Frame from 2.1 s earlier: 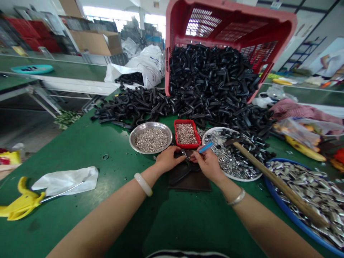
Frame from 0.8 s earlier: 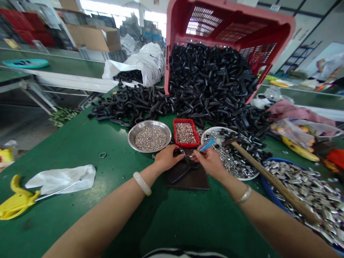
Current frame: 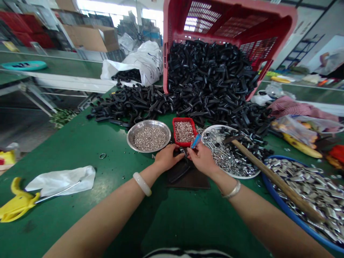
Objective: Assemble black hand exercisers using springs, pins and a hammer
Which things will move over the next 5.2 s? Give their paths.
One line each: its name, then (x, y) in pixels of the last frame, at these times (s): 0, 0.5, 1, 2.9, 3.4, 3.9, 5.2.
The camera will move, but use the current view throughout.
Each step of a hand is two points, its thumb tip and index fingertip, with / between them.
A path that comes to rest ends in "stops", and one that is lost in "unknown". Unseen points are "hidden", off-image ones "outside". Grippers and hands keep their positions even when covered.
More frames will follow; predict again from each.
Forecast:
blue-handled tweezers: (195, 143) (215, 129) (201, 146) (178, 131) stops
left hand: (184, 154)/(179, 149) (184, 154)/(180, 148) (184, 153)/(180, 148) (151, 141)/(150, 142) (151, 140)/(151, 140) (162, 145)/(163, 144) (182, 156)/(181, 156)
right hand: (188, 149)/(189, 146) (200, 135)/(202, 133) (191, 148)/(195, 147) unknown

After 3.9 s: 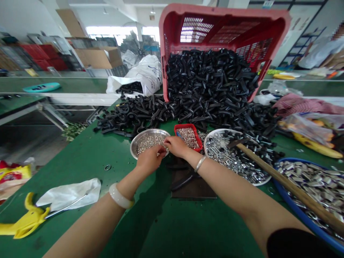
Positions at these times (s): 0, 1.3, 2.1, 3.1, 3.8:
black hand exerciser: (183, 173) (190, 173) (190, 172) (184, 171) (185, 172)
left hand: (164, 153)/(165, 152) (185, 164)/(184, 163) (185, 163)/(184, 163) (178, 161)/(181, 160) (178, 164)/(178, 163)
right hand: (166, 143)/(165, 145) (205, 165)/(201, 163) (206, 169)/(199, 166) (193, 168)/(192, 168) (198, 177)/(191, 168)

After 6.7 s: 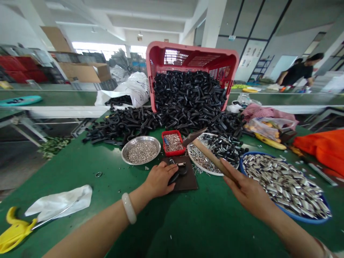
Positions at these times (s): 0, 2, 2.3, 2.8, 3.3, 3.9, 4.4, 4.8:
black hand exerciser: (174, 171) (155, 178) (124, 181) (120, 186) stops
wooden-handled hammer: (216, 161) (230, 169) (233, 161) (231, 172) stops
left hand: (174, 184)/(179, 167) (153, 187)/(148, 172) (128, 187)/(118, 175) (179, 192)/(177, 170) (179, 191)/(177, 172) (180, 191)/(177, 172) (203, 178)/(202, 167) (215, 163)/(213, 162)
right hand: (226, 179)/(222, 160) (231, 170)/(229, 160) (230, 163)/(227, 157) (207, 152)/(205, 151) (233, 159)/(230, 156) (257, 176)/(257, 172) (253, 170)/(251, 167) (244, 164)/(240, 159)

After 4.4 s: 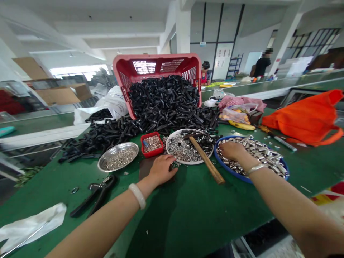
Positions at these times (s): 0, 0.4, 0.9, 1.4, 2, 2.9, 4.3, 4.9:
single black exerciser handle: hidden hidden hidden hidden hidden hidden (163, 172) (157, 175)
silver metal spring: hidden (205, 146) (203, 149) (190, 158) (171, 158) (177, 163) (179, 152) (168, 153)
left hand: (177, 168)/(177, 159) (190, 153)/(190, 153) (195, 154)/(194, 154) (188, 157)/(187, 156) (171, 164)/(171, 163) (159, 130)/(158, 127) (169, 166)/(170, 164) (163, 165)/(164, 167)
right hand: (224, 151)/(223, 150) (206, 145)/(205, 143) (203, 149)/(203, 148) (192, 154)/(192, 157) (168, 159)/(171, 153) (175, 165)/(174, 161) (177, 154)/(178, 149) (165, 155)/(164, 152)

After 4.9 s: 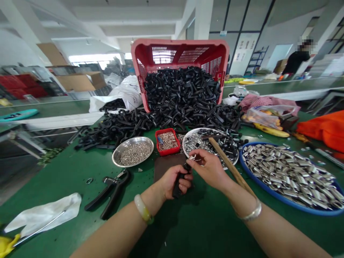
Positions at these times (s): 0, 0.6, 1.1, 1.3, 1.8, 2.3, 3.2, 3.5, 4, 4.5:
single black exerciser handle: (179, 181) (171, 168) (170, 169) (170, 169) (171, 169) (171, 168) (172, 169) (171, 168) (170, 171) (172, 171)
silver metal spring: (193, 158) (174, 156) (173, 155) (174, 155) (175, 155) (172, 155) (175, 154) (174, 154) stops
left hand: (187, 171)/(187, 173) (172, 152)/(176, 161) (171, 153)/(177, 158) (171, 153)/(177, 158) (172, 153)/(178, 159) (170, 153)/(176, 157) (173, 154)/(175, 158) (172, 154)/(175, 158) (167, 152)/(174, 161) (171, 154)/(177, 163)
right hand: (190, 160)/(189, 156) (195, 147)/(196, 149) (206, 155)/(204, 155) (209, 152)/(206, 153) (195, 153)/(192, 151) (177, 155)/(173, 156) unknown

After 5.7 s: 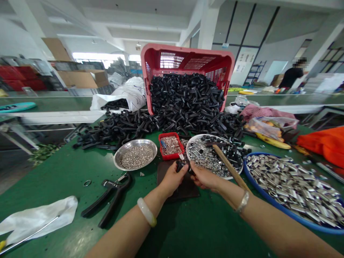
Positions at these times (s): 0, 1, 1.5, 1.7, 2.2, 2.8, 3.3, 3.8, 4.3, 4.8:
single black exerciser handle: (179, 171) (171, 174) (169, 177) (169, 177) (168, 177) (173, 174) (170, 172) stops
silver metal spring: (182, 157) (169, 160) (169, 161) (169, 162) (170, 164) (176, 171) (184, 171) stops
left hand: (188, 164)/(184, 165) (178, 163)/(176, 167) (175, 159)/(174, 165) (175, 159)/(175, 165) (175, 160)/(176, 170) (181, 184)/(175, 174) (176, 174)/(173, 158) (176, 151)/(177, 150) (173, 147)/(172, 146) (177, 165)/(178, 158)
right hand: (191, 159)/(194, 177) (183, 164)/(184, 175) (180, 159)/(182, 170) (182, 161)/(183, 173) (180, 161)/(182, 178) (181, 169)/(178, 163) (201, 169)/(202, 165) (229, 175)/(232, 168) stops

